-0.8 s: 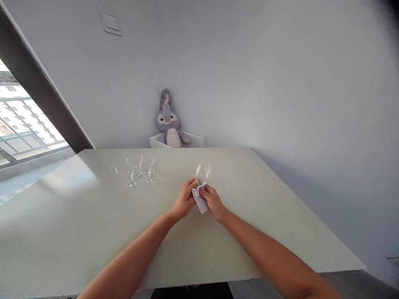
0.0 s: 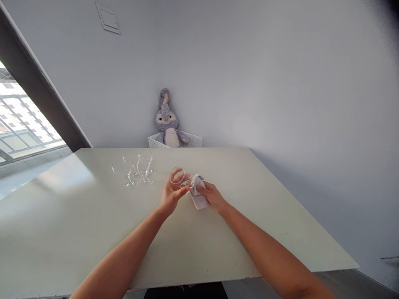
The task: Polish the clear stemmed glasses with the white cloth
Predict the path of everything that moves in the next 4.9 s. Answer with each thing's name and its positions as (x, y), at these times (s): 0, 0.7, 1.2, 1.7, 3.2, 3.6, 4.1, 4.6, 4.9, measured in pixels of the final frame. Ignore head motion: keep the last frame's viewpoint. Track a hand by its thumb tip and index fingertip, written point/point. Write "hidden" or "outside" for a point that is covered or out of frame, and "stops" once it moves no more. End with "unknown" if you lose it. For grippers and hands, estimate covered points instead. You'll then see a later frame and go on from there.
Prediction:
white cloth: (198, 192) (196, 204) (196, 204) (196, 204) (192, 194) (194, 194) (199, 189) (210, 172) (197, 183)
clear stemmed glass: (180, 179) (191, 188) (234, 157) stops
clear stemmed glass: (145, 173) (145, 173) (145, 173) (145, 173) (183, 182) (188, 186) (196, 179) (188, 175) (193, 185)
left hand: (189, 187)/(181, 171) (197, 194)/(187, 175) (180, 182)/(177, 177) (141, 180)/(141, 180) (191, 189)/(191, 176) (188, 185)/(195, 181) (186, 184)/(189, 177) (178, 184)/(177, 187) (185, 190)/(185, 196)
right hand: (196, 186)/(193, 186) (196, 183)/(194, 182) (231, 160)/(230, 161) (238, 166)/(239, 163) (195, 185)/(189, 187) (194, 196)/(190, 190) (198, 190)/(196, 188) (216, 172)/(211, 171) (196, 194)/(192, 185)

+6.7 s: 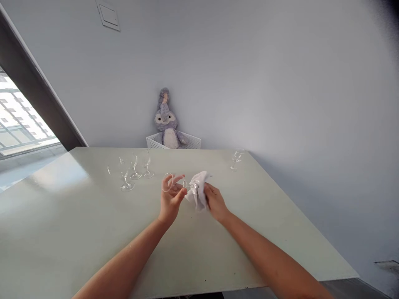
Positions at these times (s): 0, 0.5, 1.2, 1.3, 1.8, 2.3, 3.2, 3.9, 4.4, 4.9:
white cloth: (198, 189) (190, 207) (194, 212) (194, 211) (190, 209) (190, 209) (206, 189) (186, 194) (194, 196) (190, 192)
clear stemmed glass: (175, 184) (171, 187) (238, 166) (249, 161) (251, 157) stops
clear stemmed glass: (146, 167) (146, 167) (146, 167) (146, 167) (146, 167) (146, 167) (170, 163) (179, 180) stops
left hand: (186, 188)/(177, 177) (185, 191)/(171, 179) (198, 206)/(200, 188) (197, 206)/(200, 190) (174, 182)/(175, 180) (141, 174)/(143, 176) (163, 163)/(165, 165) (179, 179)/(177, 176) (188, 186)/(187, 176) (183, 184)/(186, 175)
right hand: (204, 185)/(199, 189) (190, 203)/(190, 205) (224, 173)/(221, 174) (235, 170)/(232, 172) (242, 166)/(242, 168) (238, 171)/(238, 172) (212, 173)/(210, 176) (191, 184)/(185, 179) (197, 181)/(190, 185) (201, 174)/(192, 183)

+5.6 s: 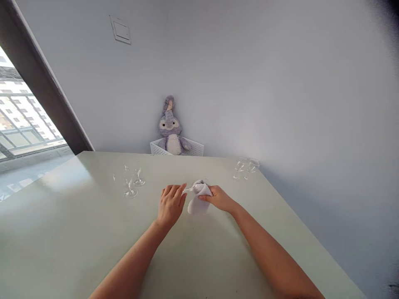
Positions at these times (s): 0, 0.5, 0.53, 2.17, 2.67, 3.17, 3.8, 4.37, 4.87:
white cloth: (199, 196) (212, 176) (208, 177) (194, 198) (191, 197) (184, 203) (181, 247) stops
clear stemmed glass: (196, 188) (188, 181) (188, 181) (194, 189) (195, 179) (173, 189) (172, 194) (230, 174) (229, 168)
left hand: (185, 194)/(186, 186) (180, 194)/(178, 194) (181, 195)/(179, 194) (189, 202)/(192, 193) (187, 198)/(188, 192) (181, 190)/(172, 183) (185, 196)/(169, 184) (191, 199)/(186, 188) (186, 196)/(182, 188)
right hand: (200, 198)/(201, 199) (211, 187)/(207, 181) (207, 193)/(204, 183) (207, 183)/(195, 188) (199, 189)/(196, 191) (189, 203)/(185, 196) (188, 225)/(191, 206) (222, 180)/(221, 183) (226, 175)/(225, 176)

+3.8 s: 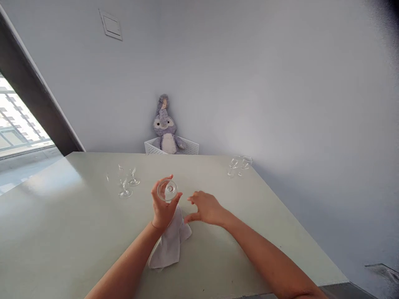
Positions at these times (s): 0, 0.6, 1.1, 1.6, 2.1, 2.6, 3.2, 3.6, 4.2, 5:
white cloth: (171, 242) (171, 242) (171, 242) (171, 242) (176, 241) (176, 239) (183, 212) (185, 210) (190, 206) (204, 206)
clear stemmed glass: (168, 190) (224, 171) (223, 165) stops
clear stemmed glass: (118, 184) (118, 184) (118, 184) (118, 184) (118, 185) (139, 181) (172, 191) (181, 192) (184, 189) (197, 196)
left hand: (181, 194)/(164, 182) (187, 196)/(182, 186) (182, 194)/(178, 186) (137, 187)/(133, 185) (108, 188)/(121, 184) (132, 183)/(138, 184) (174, 189)/(171, 185) (187, 195)/(185, 183) (184, 193)/(184, 181) (186, 201)/(187, 200)
right hand: (184, 221)/(187, 203) (217, 177)/(216, 180) (220, 172)/(220, 173) (191, 201)/(192, 206) (183, 204)/(185, 209) (184, 208)/(188, 207) (190, 198)/(189, 190) (190, 195)/(186, 194) (191, 191)/(187, 191) (207, 200)/(204, 199)

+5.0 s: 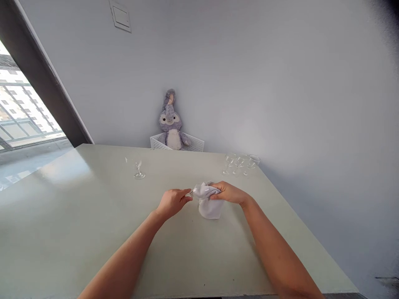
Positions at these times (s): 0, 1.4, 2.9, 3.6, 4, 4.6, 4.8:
white cloth: (209, 202) (193, 194) (181, 229) stops
clear stemmed glass: (201, 192) (193, 178) (188, 191) (232, 170) stops
left hand: (190, 197)/(191, 195) (193, 193)/(192, 181) (194, 203)/(182, 178) (134, 179)/(136, 180) (131, 178)/(135, 178) (124, 170)/(132, 169) (123, 168)/(133, 165)
right hand: (211, 196)/(208, 195) (191, 188)/(189, 185) (187, 198)/(185, 194) (227, 177)/(226, 176) (230, 178)/(231, 178) (183, 212)/(180, 201) (185, 207)/(185, 208)

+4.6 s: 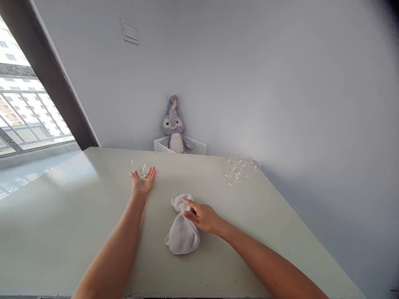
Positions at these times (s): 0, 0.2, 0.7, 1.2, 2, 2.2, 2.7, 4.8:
white cloth: (183, 227) (185, 229) (209, 196) (195, 201) (197, 209) (201, 209) (200, 206) (202, 198)
clear stemmed glass: (140, 170) (140, 169) (175, 171) (184, 183) (194, 192) (194, 189) (199, 188) (210, 179)
left hand: (130, 172)/(137, 171) (129, 170)/(139, 167) (168, 168)/(169, 169) (185, 184)/(183, 179) (191, 188)/(196, 185) (194, 190)/(198, 182) (189, 188)/(190, 181) (196, 193)/(198, 186)
right hand: (186, 212)/(183, 202) (188, 208)/(188, 209) (211, 184)/(220, 166) (201, 184)/(194, 182) (194, 205)/(190, 198) (202, 195)/(198, 193) (200, 197)/(199, 193) (205, 191)/(202, 189)

